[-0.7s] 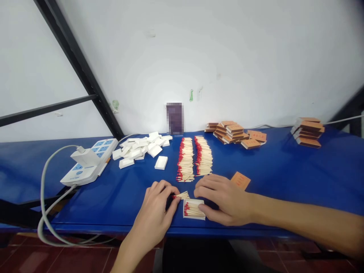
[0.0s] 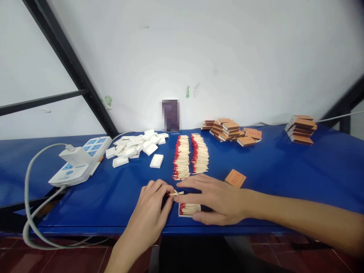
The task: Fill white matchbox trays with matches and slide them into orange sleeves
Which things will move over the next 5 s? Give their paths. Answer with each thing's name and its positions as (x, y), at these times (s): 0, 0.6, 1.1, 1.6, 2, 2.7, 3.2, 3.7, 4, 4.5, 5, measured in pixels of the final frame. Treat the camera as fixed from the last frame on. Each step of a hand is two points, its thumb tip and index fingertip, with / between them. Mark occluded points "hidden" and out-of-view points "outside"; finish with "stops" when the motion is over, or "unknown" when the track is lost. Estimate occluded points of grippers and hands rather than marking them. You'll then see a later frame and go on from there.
white matchbox tray: (189, 208) (189, 209) (190, 209) (190, 209) (190, 209) (195, 205) (196, 205) (193, 202) (195, 201) stops
left hand: (173, 194)/(175, 198) (174, 194)/(176, 197) (185, 210)/(191, 205) (170, 192)/(174, 188) (174, 196)/(178, 197) (173, 194)/(175, 198) (174, 194)/(175, 197) (175, 195)/(175, 199) (176, 194)/(175, 198) (175, 195)/(175, 198) (178, 194)/(175, 198)
right hand: (194, 219)/(176, 201) (197, 197)/(190, 199) (197, 197)/(193, 198) (199, 213)/(196, 219) (203, 224)/(187, 219) (198, 219)/(185, 213) (201, 222)/(187, 203) (198, 214)/(200, 210) (201, 209)/(195, 207) (202, 209)/(190, 204) (202, 208)/(191, 205)

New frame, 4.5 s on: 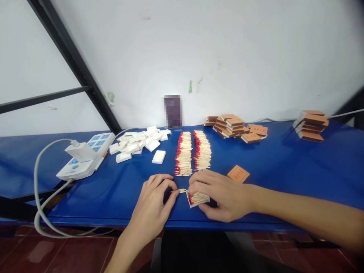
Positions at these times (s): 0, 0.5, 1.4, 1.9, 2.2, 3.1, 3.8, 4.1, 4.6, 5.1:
white matchbox tray: (198, 198) (199, 197) (198, 192) (191, 199) (190, 200) (192, 199) (190, 198) (191, 194) (195, 190) (198, 193)
small bunch of red-tipped matches: (179, 191) (179, 191) (178, 189) (189, 197) (188, 197) hidden hidden hidden hidden hidden
left hand: (176, 190)/(176, 193) (179, 189)/(177, 193) (174, 187)/(174, 195) (181, 195)/(183, 200) (181, 196)/(187, 192) (167, 212)/(180, 198) (173, 200)/(181, 194) (175, 207)/(183, 191) (173, 201)/(177, 201) (176, 191)/(176, 194)
right hand: (203, 204)/(192, 200) (203, 203)/(192, 200) (201, 202)/(189, 191) (197, 214)/(187, 198) (197, 213)/(188, 201) (197, 212)/(200, 206) (199, 208)/(193, 207) (199, 205)/(194, 205) (202, 197)/(195, 197) (203, 198)/(192, 195)

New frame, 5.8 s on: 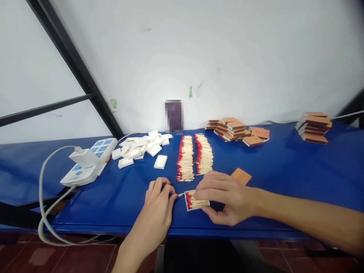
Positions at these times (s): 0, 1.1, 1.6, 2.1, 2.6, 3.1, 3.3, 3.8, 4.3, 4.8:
left hand: (174, 191)/(176, 199) (189, 204)/(193, 203) (189, 208)/(193, 210) (188, 209)/(189, 208) (170, 188)/(179, 180) (169, 190)/(180, 180) (168, 189)/(178, 186) (166, 192)/(176, 192) (167, 193)/(177, 192) (172, 196)/(187, 189)
right hand: (205, 204)/(195, 201) (202, 210)/(195, 208) (201, 208)/(199, 210) (202, 196)/(191, 186) (198, 201)/(187, 181) (198, 204)/(185, 182) (198, 201)/(185, 183) (200, 198)/(187, 190) (199, 196)/(194, 192) (199, 194)/(194, 189)

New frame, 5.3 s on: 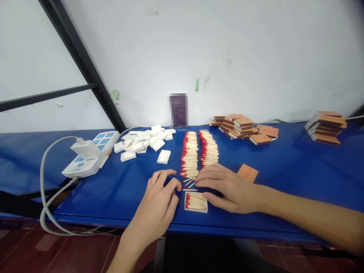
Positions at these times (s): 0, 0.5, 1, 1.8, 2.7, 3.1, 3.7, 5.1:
left hand: (171, 192)/(178, 194) (172, 191)/(186, 189) (173, 193)/(188, 186) (174, 194)/(191, 188) (172, 189)/(180, 190) (173, 189)/(183, 184) (174, 188)/(183, 182) (172, 190)/(181, 190)
right hand: (204, 195)/(194, 189) (203, 200)/(191, 189) stops

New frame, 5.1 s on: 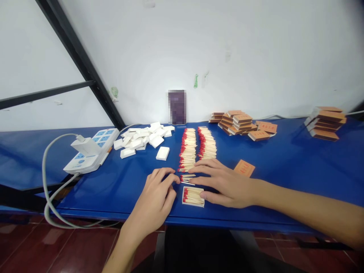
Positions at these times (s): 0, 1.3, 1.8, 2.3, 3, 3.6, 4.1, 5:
left hand: (171, 185)/(180, 185) (173, 185)/(184, 176) (172, 185)/(182, 173) (174, 184)/(181, 171) (174, 183)/(181, 172) (173, 183)/(180, 176) (175, 183)/(180, 173) (176, 183)/(180, 176)

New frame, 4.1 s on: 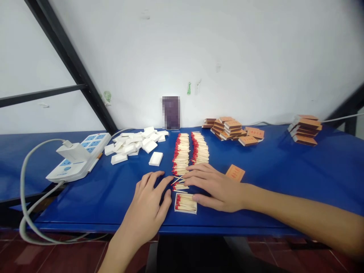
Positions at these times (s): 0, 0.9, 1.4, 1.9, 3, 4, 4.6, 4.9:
white matchbox tray: (186, 203) (186, 203) (186, 203) (186, 203) (186, 203) (186, 203) (186, 211) (187, 211)
left hand: (168, 190)/(173, 179) (169, 190)/(173, 182) (166, 190)/(172, 182) (165, 192)/(177, 179) (164, 193)/(177, 180) (172, 194)/(177, 180) (171, 193)/(177, 184) (172, 193)/(178, 186)
right hand: (193, 200)/(184, 187) (194, 202)/(180, 188) (193, 206)/(177, 189) (193, 205)/(179, 187) (195, 201)/(182, 187) (197, 212)/(183, 196) (199, 222)/(182, 210) (197, 202)/(189, 198)

